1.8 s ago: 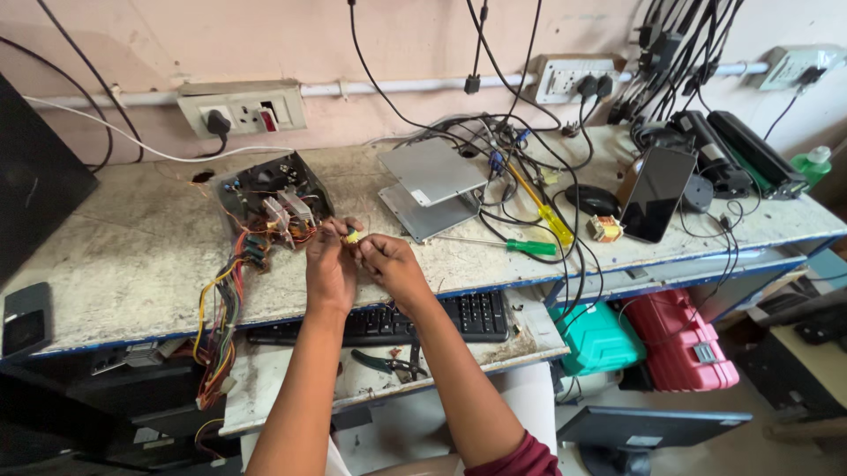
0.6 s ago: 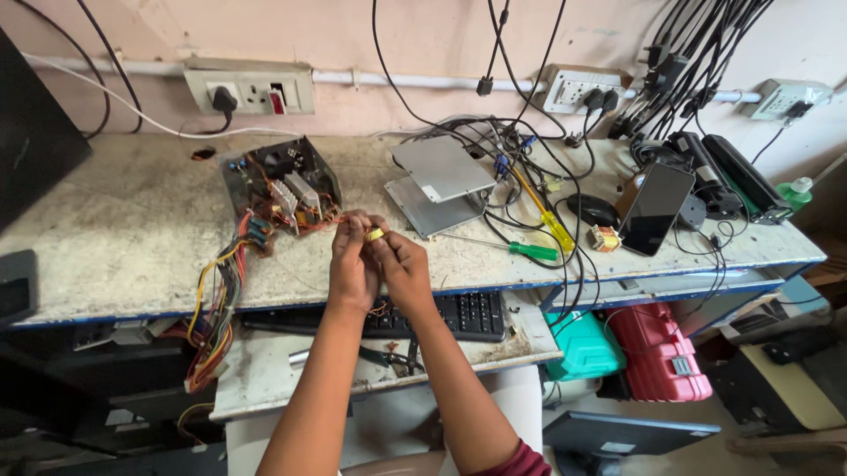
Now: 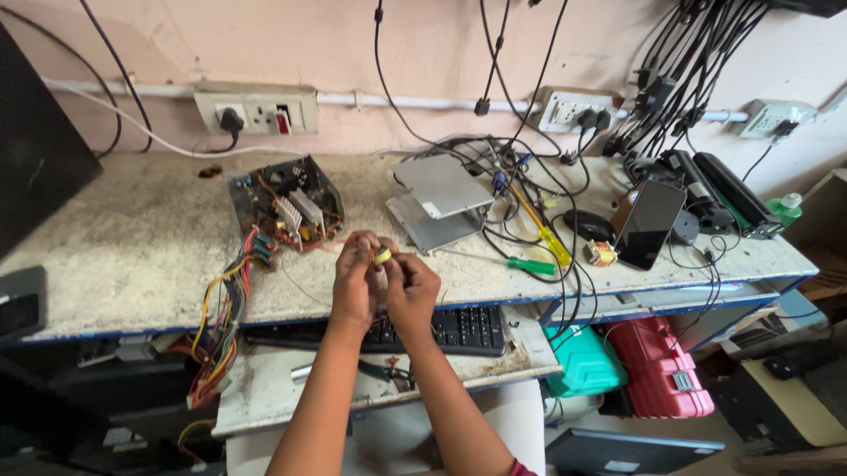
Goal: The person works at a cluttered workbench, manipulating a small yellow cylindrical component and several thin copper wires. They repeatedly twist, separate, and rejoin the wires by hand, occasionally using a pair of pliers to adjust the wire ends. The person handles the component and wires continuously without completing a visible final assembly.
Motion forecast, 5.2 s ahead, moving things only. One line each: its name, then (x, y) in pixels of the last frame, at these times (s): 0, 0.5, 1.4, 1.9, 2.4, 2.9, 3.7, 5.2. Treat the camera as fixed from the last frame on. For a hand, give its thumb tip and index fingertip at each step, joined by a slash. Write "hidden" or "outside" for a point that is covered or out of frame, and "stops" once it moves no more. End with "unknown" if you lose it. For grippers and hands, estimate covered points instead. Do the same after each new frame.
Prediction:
small yellow coil component with copper wires: (381, 255) (377, 253) (382, 252) (377, 245) (369, 271) (377, 282) (358, 270) (354, 275)
left hand: (364, 237)/(375, 241) (381, 261)/(376, 237) (377, 256)/(388, 243) (366, 248)/(361, 240) (360, 272)/(360, 265) (362, 280)/(361, 278) (349, 260)/(346, 260) (351, 262)/(359, 265)
right hand: (391, 260)/(389, 261) (389, 259)/(389, 263) (384, 260)/(380, 266) (383, 253)/(379, 258) (374, 270)/(372, 257) (379, 261)/(369, 268) (363, 286)/(360, 263) (366, 275)/(364, 282)

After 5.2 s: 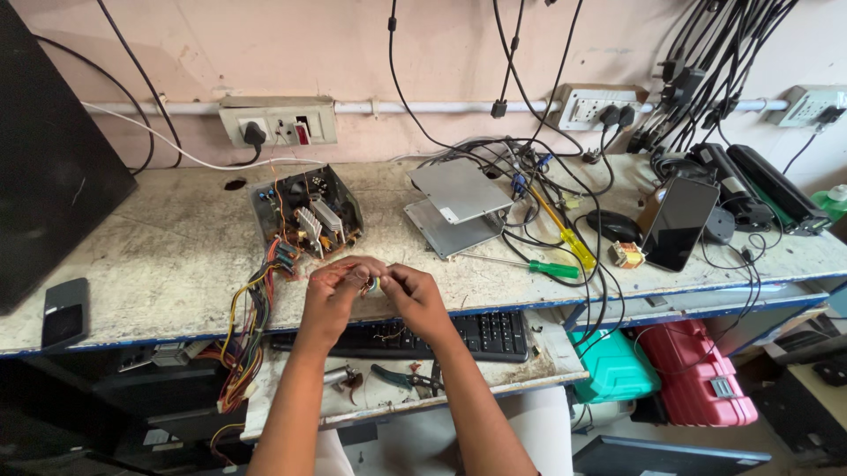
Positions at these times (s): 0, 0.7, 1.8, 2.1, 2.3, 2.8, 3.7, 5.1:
small yellow coil component with copper wires: (372, 282) (393, 277) (377, 277) (361, 267) (358, 264) (358, 266) (363, 270) (392, 257)
left hand: (367, 269)/(376, 272) (374, 259)/(382, 270) (345, 262)/(365, 269) (333, 244)/(349, 256) (332, 242)/(350, 249) (334, 244)/(350, 257) (341, 243)/(359, 257) (373, 252)/(399, 248)
right hand: (384, 281)/(382, 288) (402, 268)/(397, 276) (389, 273)/(383, 279) (378, 282)/(379, 293) (372, 290)/(379, 298) (369, 277)/(365, 282) (379, 280)/(381, 292) (400, 260)/(391, 267)

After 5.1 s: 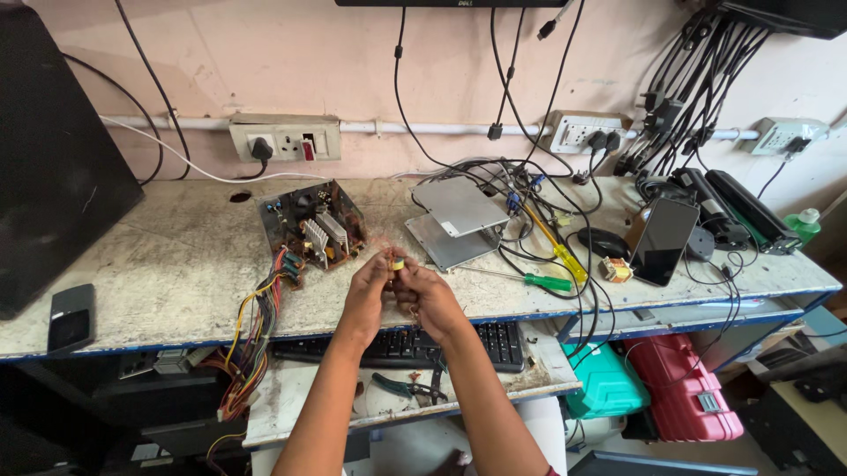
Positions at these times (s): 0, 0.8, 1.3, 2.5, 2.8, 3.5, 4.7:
small yellow coil component with copper wires: (397, 266) (397, 261) (395, 261) (408, 267) (400, 269) (395, 265) (418, 272)
left hand: (380, 260)/(403, 257) (389, 268)/(395, 255) (387, 267)/(390, 252) (398, 260)/(402, 270) (394, 256)/(399, 267) (393, 257)/(398, 266) (412, 266)/(415, 275)
right hand: (404, 268)/(396, 276) (406, 263)/(396, 280) (408, 270)/(394, 277) (406, 274)/(413, 274) (416, 274)/(414, 269) (410, 249)/(409, 249) (431, 254)/(430, 251)

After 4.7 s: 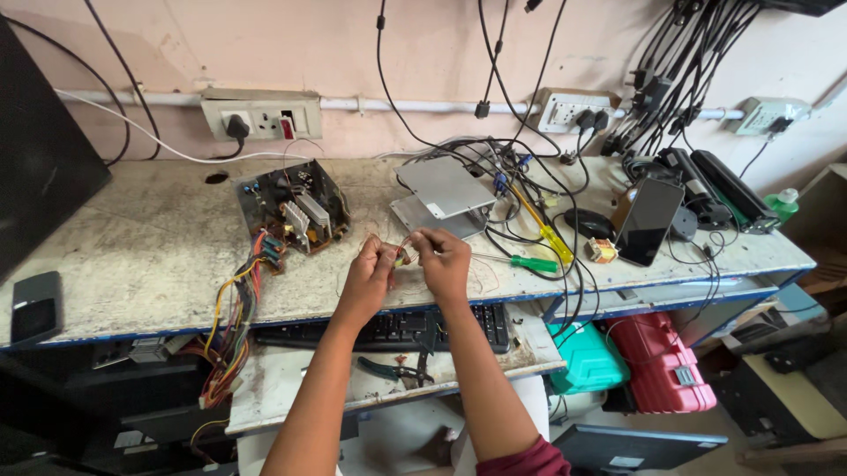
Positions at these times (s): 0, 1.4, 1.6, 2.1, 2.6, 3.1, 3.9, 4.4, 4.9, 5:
small yellow coil component with copper wires: (401, 255) (393, 264) (399, 268) (421, 265) (413, 261) (417, 265) (405, 259) (401, 253) (402, 264) (404, 264)
left hand: (395, 249)/(398, 258) (386, 252)/(382, 256) (394, 257)/(392, 260) (412, 258)/(404, 267) (407, 260)/(412, 254) (413, 266)/(415, 267) (401, 248)/(407, 265) (395, 247)/(393, 263) (396, 251)/(392, 255) (397, 253)/(392, 256)
right hand: (415, 237)/(413, 234) (397, 257)/(393, 246) (407, 244)/(405, 242) (443, 232)/(441, 230) (423, 243)/(425, 242) (423, 239)/(423, 236) (423, 233)/(424, 232) (402, 258)/(395, 246) (412, 239)/(411, 235) (414, 236)/(413, 235)

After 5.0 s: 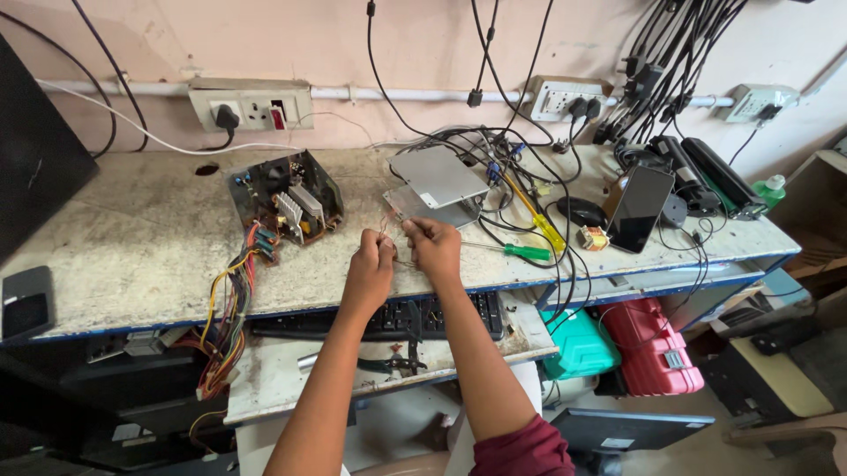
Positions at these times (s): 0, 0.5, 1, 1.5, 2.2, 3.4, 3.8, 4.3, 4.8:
small yellow coil component with copper wires: (396, 251) (386, 243) (372, 250) (388, 250) (390, 253) (408, 252) (404, 245) (375, 232) (373, 230)
left hand: (389, 240)/(384, 243) (380, 240)/(379, 232) (357, 226)/(369, 224) (379, 240)/(375, 240) (385, 243)/(382, 241) (411, 253)/(401, 256) (396, 238)/(394, 247) (365, 224)/(362, 232) (360, 228)/(361, 232)
right hand: (406, 223)/(404, 222) (395, 234)/(397, 230) (395, 229)/(395, 233) (408, 223)/(410, 227) (397, 243)/(405, 231) (409, 230)/(421, 229) (415, 222)/(421, 223) (419, 223)/(410, 227) (397, 246)/(398, 245)

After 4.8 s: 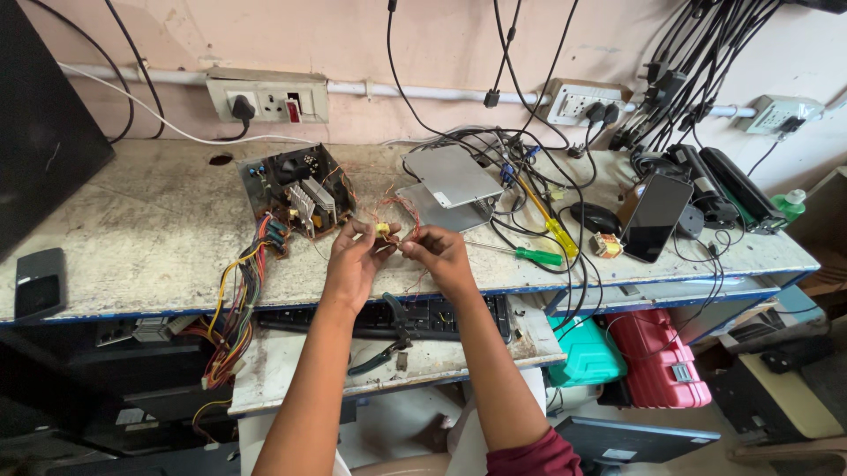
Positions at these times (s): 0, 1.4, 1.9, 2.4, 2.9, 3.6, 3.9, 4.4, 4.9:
small yellow coil component with copper wires: (383, 230) (395, 243) (402, 238) (407, 240) (397, 247) (411, 244) (396, 262) (388, 266) (393, 253)
left hand: (371, 228)/(370, 231) (381, 230)/(378, 236) (397, 243)/(385, 231) (404, 251)/(389, 228) (384, 238)/(386, 226) (398, 244)/(396, 245) (358, 217)/(359, 219) (379, 236)/(376, 221) (318, 222)/(336, 232)
right hand: (406, 247)/(407, 246) (401, 255)/(427, 244) (404, 250)/(430, 240) (410, 247)/(435, 246) (400, 255)/(436, 259) (415, 251)/(441, 248) (405, 270)/(432, 259) (396, 273)/(428, 269) (405, 253)/(436, 258)

